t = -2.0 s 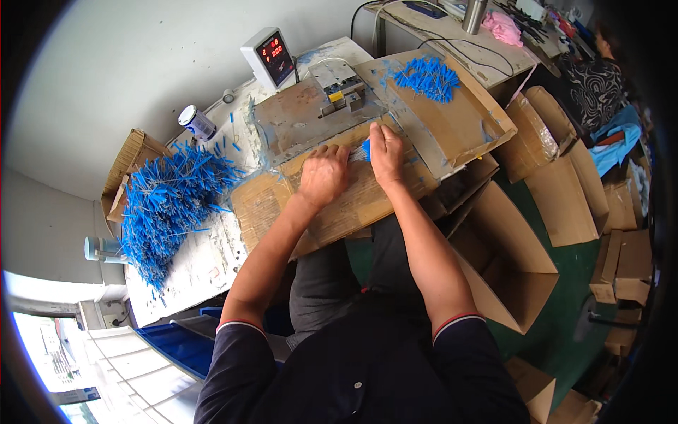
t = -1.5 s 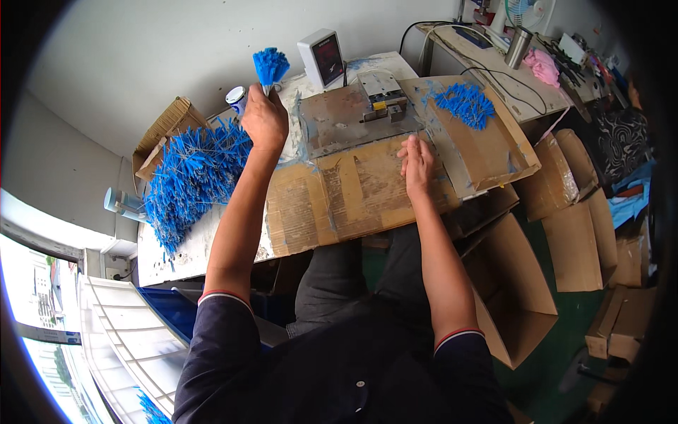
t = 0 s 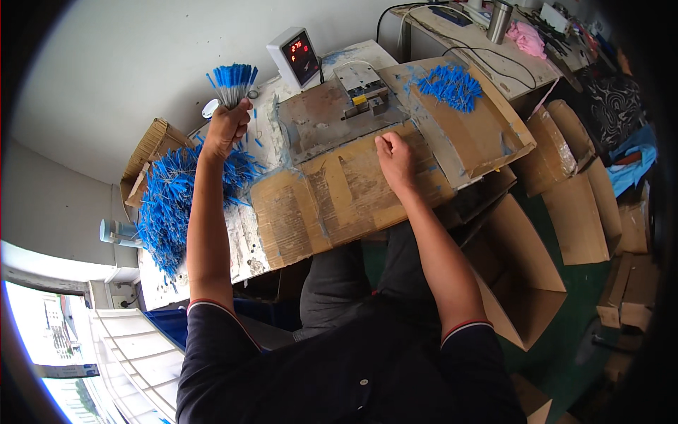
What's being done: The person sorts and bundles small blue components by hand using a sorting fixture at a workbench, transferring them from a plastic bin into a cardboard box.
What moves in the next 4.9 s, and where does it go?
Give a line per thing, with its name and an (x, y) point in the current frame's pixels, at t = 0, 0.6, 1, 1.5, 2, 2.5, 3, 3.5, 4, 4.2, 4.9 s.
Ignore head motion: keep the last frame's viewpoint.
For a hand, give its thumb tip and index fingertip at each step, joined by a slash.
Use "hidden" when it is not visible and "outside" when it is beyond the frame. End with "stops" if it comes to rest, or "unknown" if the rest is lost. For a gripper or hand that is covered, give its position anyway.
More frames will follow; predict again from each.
large bundle of blue-tipped wire pins: (232, 87) (297, 131) (383, 181) (463, 220) (468, 263) (495, 256) (510, 252) (486, 278) (469, 283) (469, 290) (480, 280)
left hand: (245, 108)/(247, 116) (308, 150)/(313, 167) (385, 209)/(382, 216) (448, 227)/(465, 183) (477, 236)/(460, 236) (511, 219)/(495, 218) (506, 222)/(505, 217) (461, 212)/(462, 211) (447, 211)/(448, 211) (455, 217)/(456, 216) (448, 219)/(453, 215)
right hand: (375, 139)/(380, 144) (355, 153)/(356, 153) (364, 194)/(361, 190) (439, 226)/(436, 221) (439, 265)/(438, 270) (474, 246)/(484, 240) (499, 259)/(507, 256) (477, 282)/(487, 273) (464, 288)/(469, 279) (460, 298)/(465, 288) (463, 289)/(470, 290)

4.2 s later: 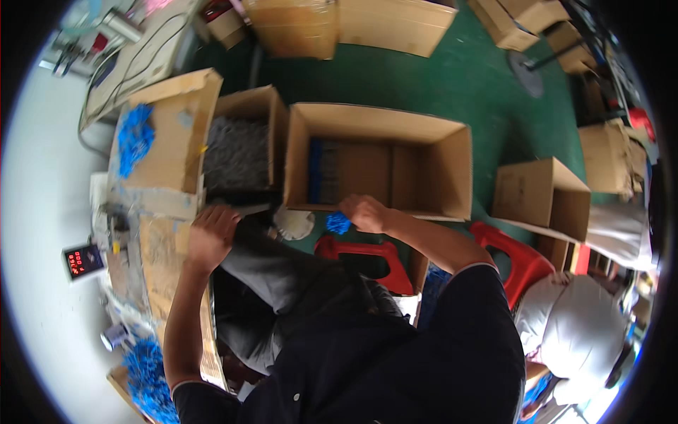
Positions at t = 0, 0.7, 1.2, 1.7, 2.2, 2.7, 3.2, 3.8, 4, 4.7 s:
large bundle of blue-tipped wire pins: (339, 222) (355, 181) (357, 179) (351, 160) (350, 159) (349, 158) (336, 170) (339, 157) (339, 157) hidden
left hand: (235, 220)/(233, 219) (231, 231)/(226, 228) (232, 240)/(230, 235) (234, 244)/(228, 240) (230, 240)/(229, 231) (230, 241)/(228, 232) (231, 241)/(228, 233) (240, 243)/(235, 235) (237, 236)/(230, 229) (176, 307)/(172, 311)
right hand: (353, 221)/(344, 212) (358, 196)/(365, 189) (363, 193)/(369, 187) (361, 173)/(367, 163) (361, 168)/(367, 160) (355, 169)/(371, 162) (346, 177)/(348, 172) (357, 169)/(358, 166) (346, 172)/(344, 170) (190, 259)/(184, 260)

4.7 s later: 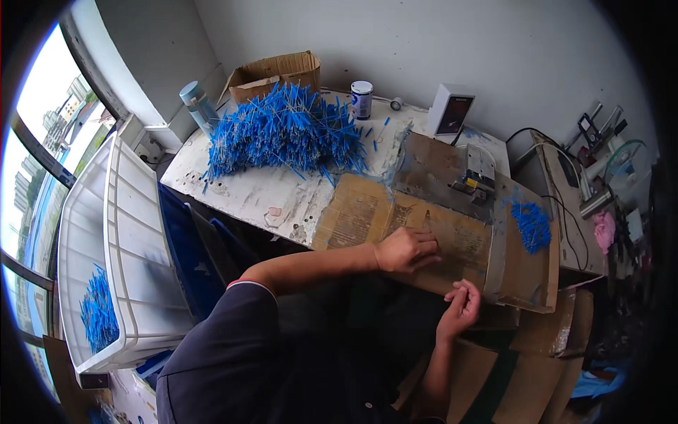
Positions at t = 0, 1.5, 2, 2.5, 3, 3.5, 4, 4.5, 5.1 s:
small aligned bunch of blue-tipped wire pins: hidden hidden hidden hidden (408, 148) (427, 162) (419, 160) stops
tangled handful of blue-tipped wire pins: hidden hidden hidden hidden hidden hidden hidden (378, 141) (373, 72)
left hand: (441, 263)/(437, 256) (391, 180)/(388, 179) (391, 177)/(387, 177) (388, 173)/(384, 172) (384, 176)/(380, 174) (354, 161)/(383, 138) (348, 162)/(361, 154) (375, 151)/(372, 142) (384, 74)/(382, 79)
right hand: (467, 291)/(468, 284) (396, 138)/(395, 130) (391, 148)/(388, 147) (398, 153)/(392, 150) (410, 158)/(407, 154) (423, 170)/(421, 170) (415, 168)/(413, 169) stops

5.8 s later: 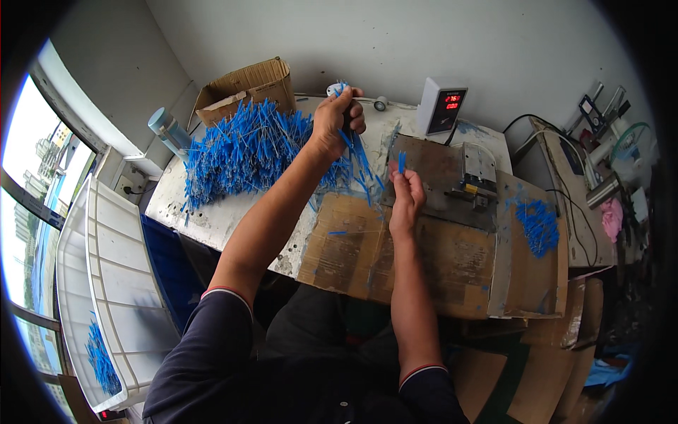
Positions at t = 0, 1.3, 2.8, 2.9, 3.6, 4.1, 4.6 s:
small aligned bunch of blue-tipped wire pins: (402, 165) (410, 172) (453, 123) (466, 123) (454, 128) (446, 139) (435, 125)
tangled handful of blue-tipped wire pins: (351, 138) (374, 178) (396, 178) (397, 177) (405, 177) (398, 177) (405, 171)
left hand: (348, 87)/(361, 95) (339, 145)/(376, 144) (405, 184)/(415, 170) (404, 183)/(414, 169) (412, 185)/(418, 173) (406, 180)/(416, 172) (407, 180)/(411, 185)
right hand: (403, 173)/(397, 170) (404, 180)/(401, 179) (433, 125)/(432, 132) (445, 119)/(442, 127) (425, 124)/(425, 129) (420, 138)/(424, 142) (413, 127)/(415, 137)

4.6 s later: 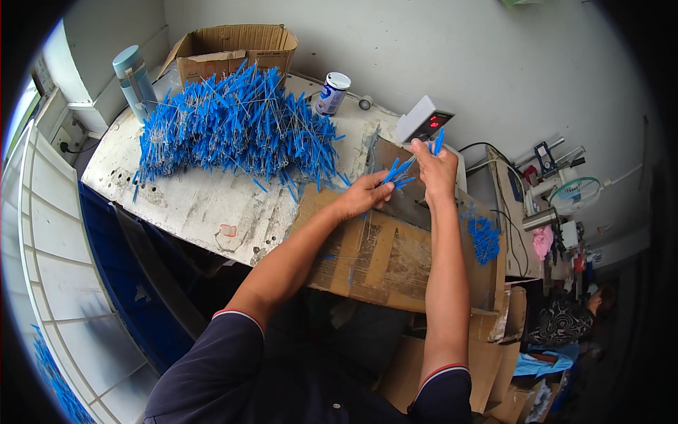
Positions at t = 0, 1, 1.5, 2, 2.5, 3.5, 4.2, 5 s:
small aligned bunch of blue-tipped wire pins: (438, 145) (429, 195) (388, 195) (428, 228) (443, 162) (481, 187) (411, 209) (413, 188)
tangled handful of blue-tipped wire pins: (393, 177) (365, 156) (374, 157) (375, 159) (392, 185) (387, 173) (373, 157) (383, 171)
left hand: (394, 186)/(394, 190) (371, 162)/(375, 168) (380, 167)/(380, 171) (381, 168)/(384, 172) (393, 186)/(398, 200) (389, 180)/(392, 192) (376, 163)/(378, 171) (391, 180)/(390, 185)
right hand: (417, 141)/(415, 150) (414, 182)/(405, 179) (403, 194)/(402, 178) (420, 220)/(415, 216) (426, 158)/(416, 158) (467, 176)/(459, 178) (394, 208)/(393, 206) (396, 180)/(397, 178)

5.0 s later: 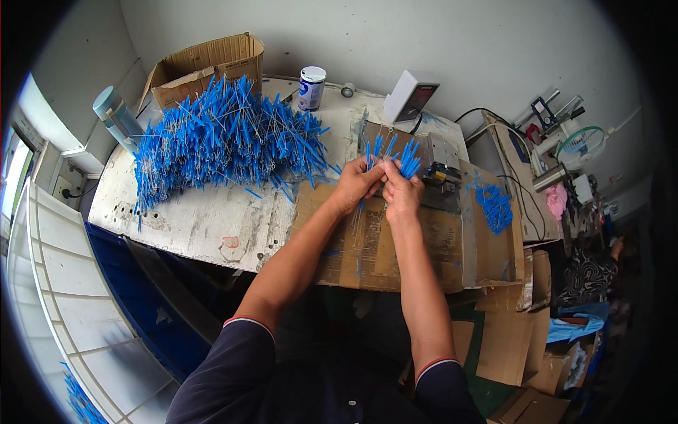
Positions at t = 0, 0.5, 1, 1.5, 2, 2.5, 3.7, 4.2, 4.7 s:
small aligned bunch of blue-tipped wire pins: (408, 166) (458, 166) (450, 157) (428, 148) (433, 151) (413, 154) (426, 174) (388, 175) (426, 175)
tangled handful of blue-tipped wire pins: (374, 155) (370, 148) (377, 158) (380, 163) (383, 160) (380, 158) (357, 153) (357, 149) (354, 144)
left hand: (383, 163)/(384, 168) (376, 156)/(381, 165) (384, 167)/(388, 176) (386, 168)/(392, 182) (387, 168)/(394, 171) (387, 167)/(390, 170) (375, 155)/(377, 156) (377, 160)/(377, 163) (365, 147)/(373, 153)
right hand: (389, 162)/(389, 159) (448, 153)/(442, 154) (437, 146)/(430, 147) (408, 145)/(408, 147) (414, 143)/(413, 147) (392, 156)/(393, 156) (412, 159)/(412, 168) (395, 173)/(393, 159) (412, 177)/(408, 176)

